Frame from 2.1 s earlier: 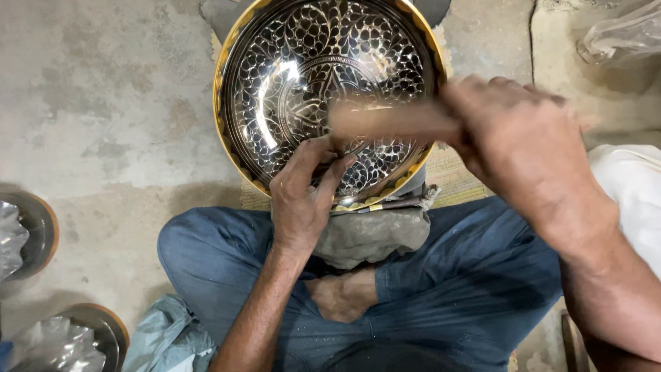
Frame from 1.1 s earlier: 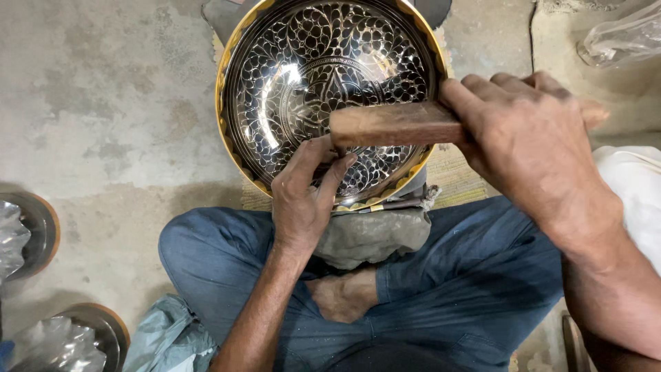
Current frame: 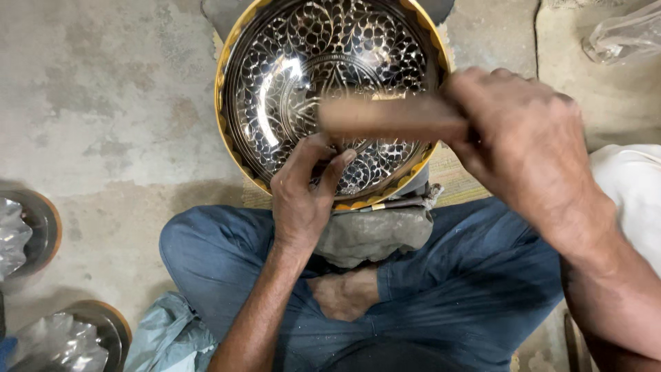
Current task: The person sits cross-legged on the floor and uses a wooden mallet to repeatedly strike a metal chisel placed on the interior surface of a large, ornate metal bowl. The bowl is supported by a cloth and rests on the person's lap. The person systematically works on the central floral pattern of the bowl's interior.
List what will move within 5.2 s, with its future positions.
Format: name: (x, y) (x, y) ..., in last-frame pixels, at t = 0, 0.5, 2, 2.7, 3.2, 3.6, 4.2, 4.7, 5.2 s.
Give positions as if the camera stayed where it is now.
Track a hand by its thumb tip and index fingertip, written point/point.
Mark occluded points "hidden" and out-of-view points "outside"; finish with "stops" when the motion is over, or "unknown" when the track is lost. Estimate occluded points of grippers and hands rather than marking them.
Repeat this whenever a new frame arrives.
wooden mallet: (434, 119) (425, 105) (432, 107) (446, 123) (442, 124) (431, 121) (442, 119) (432, 99) (430, 99)
right hand: (452, 130)/(458, 100) (444, 128)/(462, 98) (465, 118)/(478, 95) (458, 126)/(458, 101) (461, 132)/(460, 104) (452, 137)/(457, 111) (458, 118)/(465, 101) (448, 135)/(465, 115) (448, 131)/(462, 111)

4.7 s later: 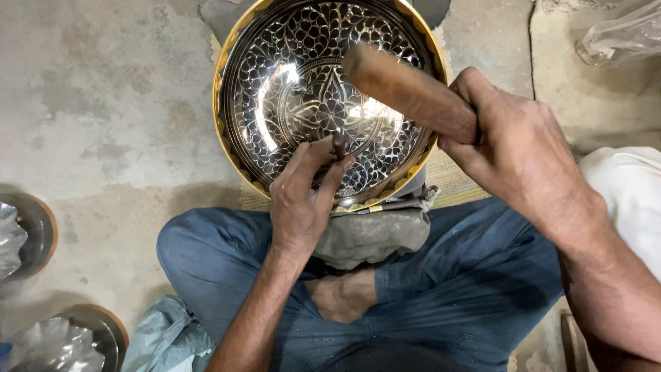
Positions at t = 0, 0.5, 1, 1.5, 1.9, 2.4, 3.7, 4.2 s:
wooden mallet: (429, 101) (427, 102) (426, 114) (420, 124) (431, 120) (427, 132) (443, 136) (447, 136)
small metal chisel: (339, 146) (338, 148) (338, 148) (335, 146) (336, 147) (338, 151) (354, 147) (350, 150)
left hand: (346, 164)/(340, 143) (346, 164)/(338, 143) (345, 165)/(339, 145) (342, 164)/(334, 142) (344, 163)/(336, 143) (345, 165)/(338, 147) (363, 160)/(358, 136) (362, 159)/(360, 136)
right hand: (445, 137)/(461, 117) (445, 133)/(459, 114) (454, 128)/(461, 118) (453, 140)/(456, 119) (454, 119)/(467, 109) (449, 145)/(459, 127) (466, 150)/(474, 131) (472, 150)/(478, 128)

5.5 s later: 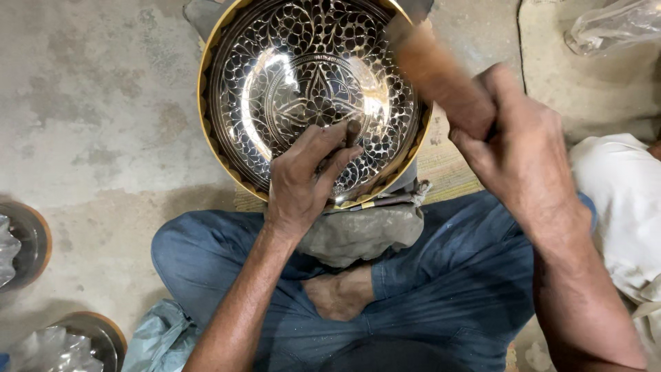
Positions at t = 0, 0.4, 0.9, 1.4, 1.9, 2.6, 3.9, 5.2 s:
wooden mallet: (452, 88) (441, 115) (444, 108) (492, 62) (466, 89) (442, 106) (447, 112) (454, 86)
small metal chisel: (350, 135) (350, 136) (351, 135) (351, 134) (351, 134) (350, 134) (309, 124) (342, 137)
left hand: (356, 156)/(351, 128) (355, 155)/(349, 126) (354, 156)/(349, 127) (355, 155)/(348, 123) (354, 155)/(349, 124) (353, 157)/(349, 123) (325, 137)/(315, 110) (348, 155)/(342, 129)
right hand: (459, 133)/(483, 103) (469, 126)/(480, 104) (462, 123)/(473, 98) (446, 122)/(465, 111) (451, 124)/(480, 105) (453, 128)/(468, 111) (455, 153)/(477, 129) (450, 127)/(476, 105)

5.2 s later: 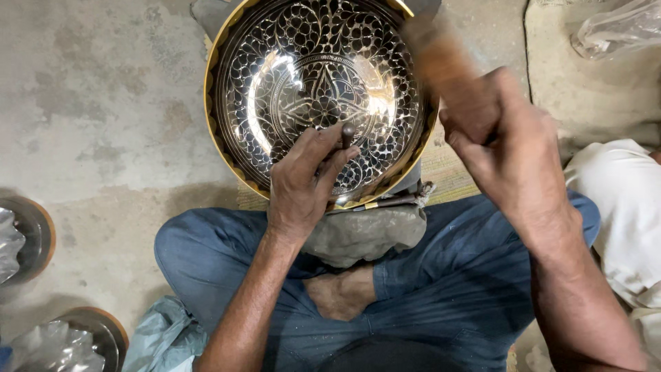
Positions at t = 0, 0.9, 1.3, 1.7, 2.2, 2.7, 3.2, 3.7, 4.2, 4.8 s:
wooden mallet: (460, 88) (441, 96) (438, 109) (432, 118) (424, 131) (450, 115) (426, 132) (421, 139) (429, 137) (435, 137)
left hand: (352, 156)/(346, 129) (353, 156)/(346, 128) (353, 157)/(347, 128) (354, 154)/(348, 124) (354, 158)/(348, 132) (352, 162)/(345, 132) (352, 157)/(347, 129) (351, 159)/(346, 132) (352, 160)/(346, 127) (361, 147)/(357, 121)
right hand: (454, 129)/(481, 107) (440, 137)/(463, 110) (451, 127)/(462, 116) (448, 136)/(461, 115) (455, 148)/(463, 131) (463, 123)/(475, 103) (445, 140)/(456, 128) (444, 159)/(456, 138) (447, 161)/(459, 137) (449, 159)/(457, 125)

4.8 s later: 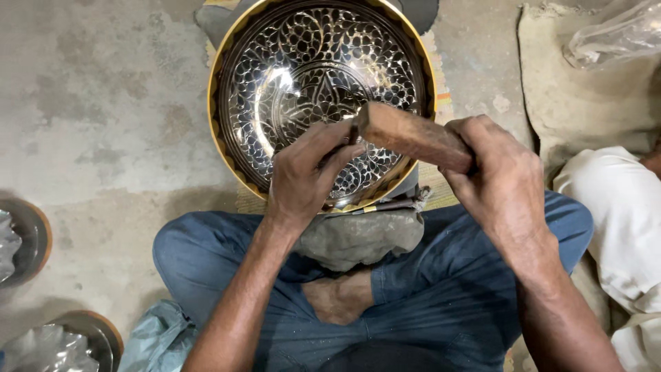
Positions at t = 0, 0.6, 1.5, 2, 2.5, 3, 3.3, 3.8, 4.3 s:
wooden mallet: (432, 143) (489, 111) (458, 120) (446, 128) (456, 120) (450, 117) (442, 124) (468, 110) (427, 133)
right hand: (446, 165)/(454, 132) (456, 130)/(486, 123) (470, 133)/(485, 123) (469, 148)/(481, 125) (468, 144)/(486, 122) (457, 153)/(473, 130) (456, 155)/(466, 122) (444, 138)/(468, 112) (454, 151)/(463, 134)

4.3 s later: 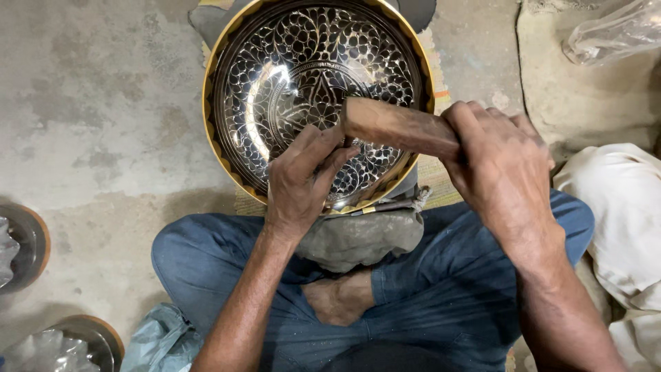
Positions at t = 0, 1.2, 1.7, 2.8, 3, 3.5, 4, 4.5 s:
wooden mallet: (426, 132) (451, 110) (438, 117) (424, 133) (436, 106) (440, 95) (368, 44) (431, 112)
small metal chisel: (347, 141) (355, 134) (355, 134) (286, 151) (289, 156) (264, 172) (263, 175) (306, 156)
ornate engraved metal bowl: (318, 103) (318, 103) (318, 103) (319, 102) (318, 102) (318, 99) (308, 102) (310, 123)
left hand: (355, 155)/(349, 128) (358, 154)/(352, 125) (357, 155)/(354, 125) (300, 159)/(290, 138) (312, 169)/(298, 144) (284, 180)/(275, 174) (287, 180)/(275, 165) (320, 170)/(302, 149)
right hand: (453, 150)/(461, 133) (453, 121)/(474, 103) (451, 137)/(468, 115) (412, 166)/(425, 141) (416, 144)/(428, 121) (415, 131)/(435, 84) (396, 86)/(392, 10) (417, 156)/(435, 134)

